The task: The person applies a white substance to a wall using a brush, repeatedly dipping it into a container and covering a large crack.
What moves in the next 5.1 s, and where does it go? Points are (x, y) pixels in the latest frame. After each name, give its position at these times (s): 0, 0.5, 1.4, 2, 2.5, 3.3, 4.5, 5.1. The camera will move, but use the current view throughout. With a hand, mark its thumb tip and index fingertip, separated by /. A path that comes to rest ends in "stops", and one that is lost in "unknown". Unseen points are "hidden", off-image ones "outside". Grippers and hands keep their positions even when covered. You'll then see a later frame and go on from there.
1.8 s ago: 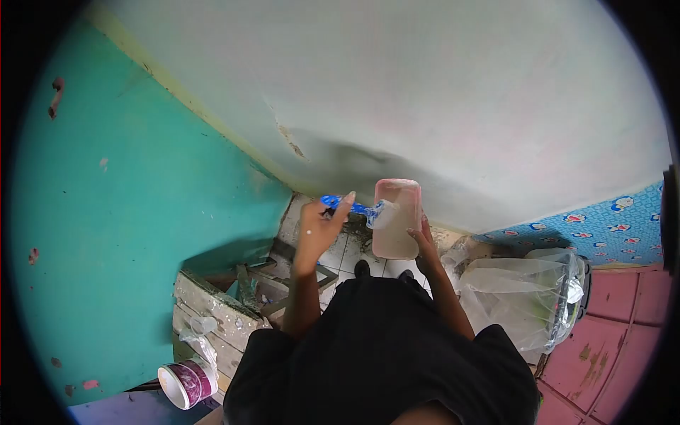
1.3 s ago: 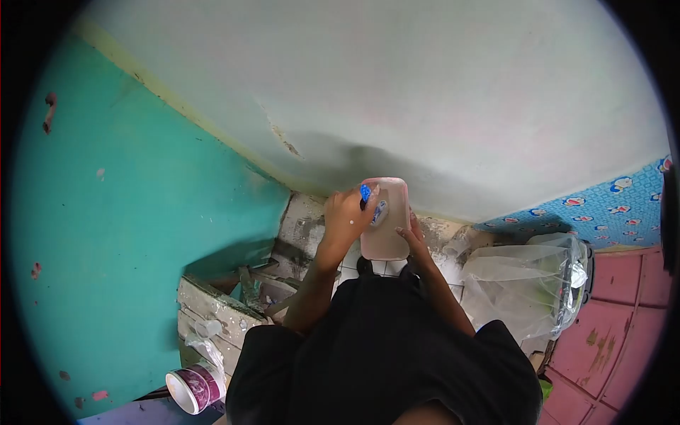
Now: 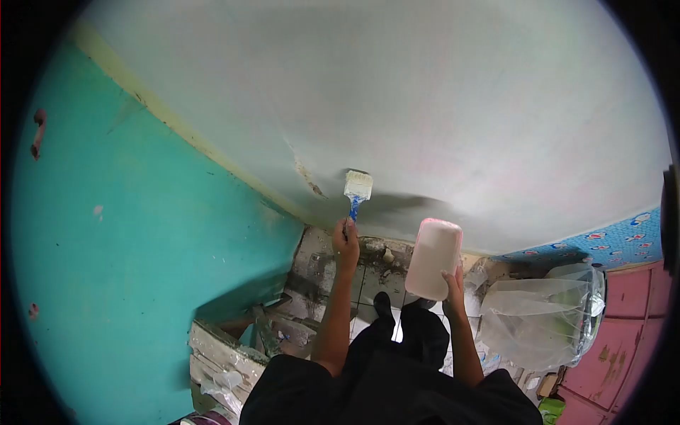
paintbrush with blue handle: (355, 202) (363, 230) (358, 171) (354, 210) (321, 156) (321, 175) (308, 115) (366, 227)
pink rectangular plastic container: (433, 259) (433, 270) (422, 277) (431, 276) (425, 274) (423, 274) (419, 275) (455, 273)
left hand: (351, 221)/(355, 227) (360, 237)/(362, 246) (354, 197)/(360, 200) (348, 218)/(352, 229) (317, 184)/(325, 188) (311, 195)/(319, 206) (296, 157)/(317, 182) (360, 237)/(362, 248)
right hand: (445, 274)/(451, 255) (443, 285)/(450, 267) (433, 290)/(439, 270) (442, 290)/(448, 270) (435, 288)/(441, 268) (434, 287)/(438, 267) (431, 289)/(436, 264) (468, 286)/(471, 258)

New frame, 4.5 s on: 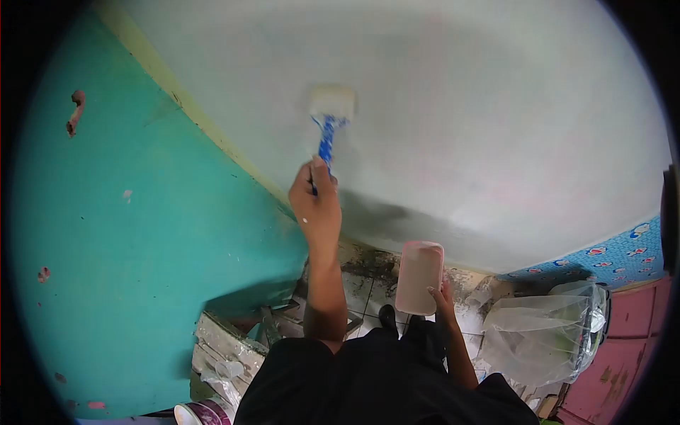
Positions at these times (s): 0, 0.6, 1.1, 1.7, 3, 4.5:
paintbrush with blue handle: (328, 127) (374, 236) (374, 161) (378, 215) (364, 225) (373, 231)
pink rectangular plastic container: (420, 278) (452, 278) (443, 281) (438, 282) (430, 284) (413, 301)
left hand: (318, 159)/(333, 181) (369, 244)/(370, 254) (361, 179)/(370, 197) (374, 232)/(373, 239) (360, 236)/(361, 242) (369, 238)/(370, 243)
right hand: (430, 292)/(436, 270) (465, 290)/(469, 265) (454, 293)/(460, 272) (450, 295)/(454, 275) (441, 294)/(448, 273) (420, 311)/(428, 294)

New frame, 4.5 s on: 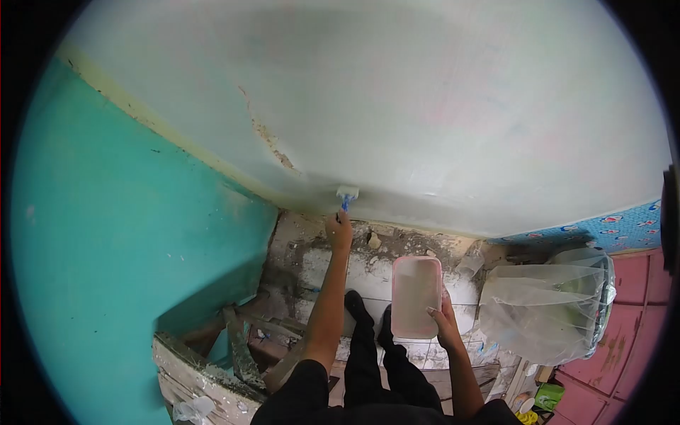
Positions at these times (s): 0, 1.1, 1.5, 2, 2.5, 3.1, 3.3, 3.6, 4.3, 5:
paintbrush with blue handle: (346, 201) (349, 212) (325, 177) (354, 219) (356, 204) (357, 220) (351, 220) (343, 203) (351, 226) (326, 168)
pink rectangular plastic container: (416, 297) (413, 303) (405, 300) (405, 304) (403, 303) (398, 303) (398, 302) (395, 301) (394, 308) (417, 309)
left hand: (341, 211)/(344, 217) (345, 219)/(348, 228) (320, 206)/(330, 208) (353, 231)/(355, 235) (351, 221)/(356, 228) (356, 232)/(356, 236) (351, 227)/(352, 233) (338, 220)/(344, 226) (348, 232)/(349, 238) (315, 194)/(325, 203)
right hand: (429, 313)/(435, 285) (423, 314)/(431, 289) (417, 312)/(424, 287) (414, 314)/(422, 291) (412, 313)/(418, 291) (407, 312)/(413, 290) (407, 312)/(414, 290) (404, 312)/(411, 288) (403, 317)/(408, 297) (430, 319)/(434, 291)

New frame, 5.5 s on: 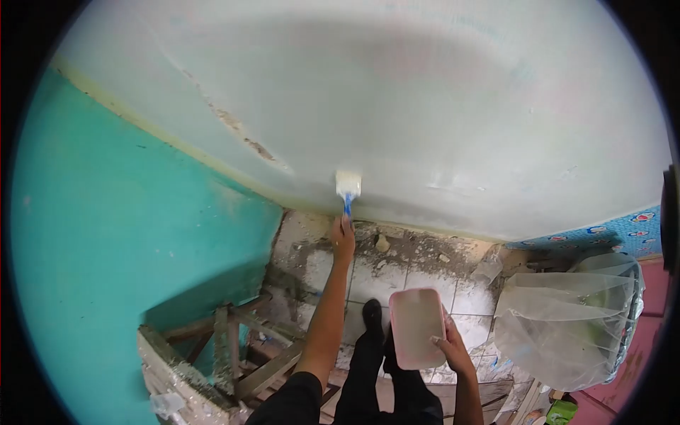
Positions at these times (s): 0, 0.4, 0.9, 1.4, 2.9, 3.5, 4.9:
paintbrush with blue handle: (347, 198) (362, 219) (326, 183) (356, 350) (344, 421) (293, 317) (280, 173)
pink rectangular plastic container: (418, 328) (426, 311) (433, 305) (432, 308) (439, 352) (403, 280) (399, 279)
left hand: (346, 216)/(351, 223) (359, 226)/(362, 236) (312, 206)/(327, 216) (314, 368)/(318, 359) (269, 410)/(306, 406) (266, 342)/(283, 333) (275, 180)/(282, 196)
right hand: (432, 341)/(440, 308) (437, 323)/(446, 296) (449, 322)/(457, 285) (455, 338)/(467, 283) (474, 382)/(480, 327) (430, 318)/(444, 269) (417, 311)/(439, 272)

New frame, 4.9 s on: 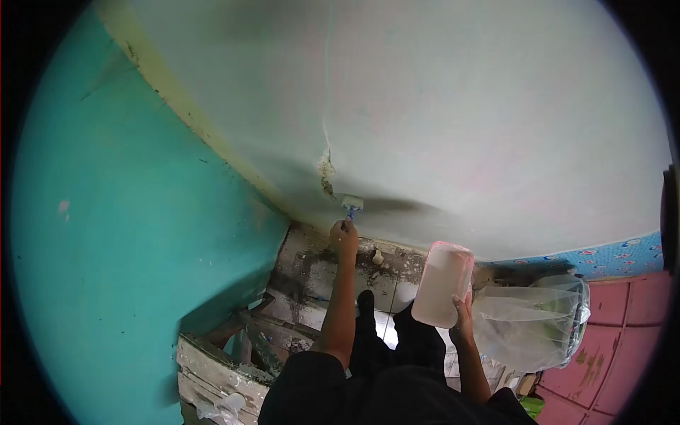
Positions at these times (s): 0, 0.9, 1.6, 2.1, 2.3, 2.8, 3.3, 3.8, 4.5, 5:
paintbrush with blue handle: (351, 211) (350, 230) (339, 175) (338, 223) (340, 202) (340, 211) (350, 196) (370, 67) (368, 217) (443, 112)
pink rectangular plastic container: (443, 285) (446, 287) (427, 283) (434, 283) (432, 284) (430, 290) (441, 291) (443, 291) (455, 297) (459, 299)
left hand: (348, 217)/(349, 227) (346, 238)/(348, 245) (335, 204)/(333, 203) (338, 229)/(334, 231) (339, 215)/(335, 218) (338, 225)/(335, 227) (345, 205)/(349, 217) (354, 124)/(370, 137) (365, 227)/(368, 237) (436, 175)/(440, 170)
right hand: (456, 299)/(460, 281) (460, 300)/(463, 282) (441, 296)/(442, 276) (447, 295)/(451, 274) (445, 296)/(449, 276) (443, 303)/(448, 283) (455, 304)/(457, 282) (457, 304)/(457, 285) (469, 310)/(470, 290) (473, 314)/(474, 292)

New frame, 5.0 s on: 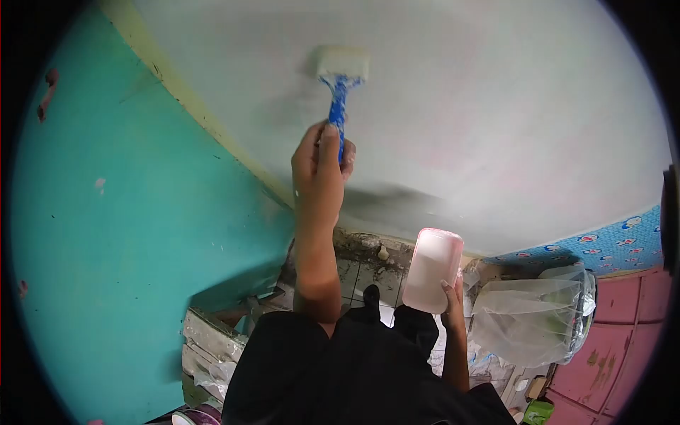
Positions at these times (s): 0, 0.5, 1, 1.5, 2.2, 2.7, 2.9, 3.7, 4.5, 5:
paintbrush with blue handle: (340, 90) (354, 192) (340, 173) (233, 8) (351, 201) (338, 196) (329, 185) (347, 228) (350, 216) (356, 234)
pink rectangular plastic container: (432, 270) (433, 272) (417, 266) (412, 263) (413, 274) (412, 285) (410, 284) (399, 271) (388, 281) (385, 289)
left hand: (337, 130)/(350, 130) (353, 211)/(359, 211) (336, 179)/(343, 189) (222, 3)/outside (348, 216)/(353, 223) (333, 203)/(339, 210) (324, 198)/(332, 202) (344, 236)/(347, 242) (347, 226)/(351, 228) (352, 237)/(354, 244)
right hand: (445, 284)/(449, 265) (445, 284)/(450, 266) (429, 277)/(433, 258) (424, 273)/(427, 252) (426, 285)/(432, 265) (420, 294)/(426, 276) (419, 293)/(426, 275) (405, 279)/(411, 266) (394, 288)/(402, 274) (390, 295)/(398, 280)

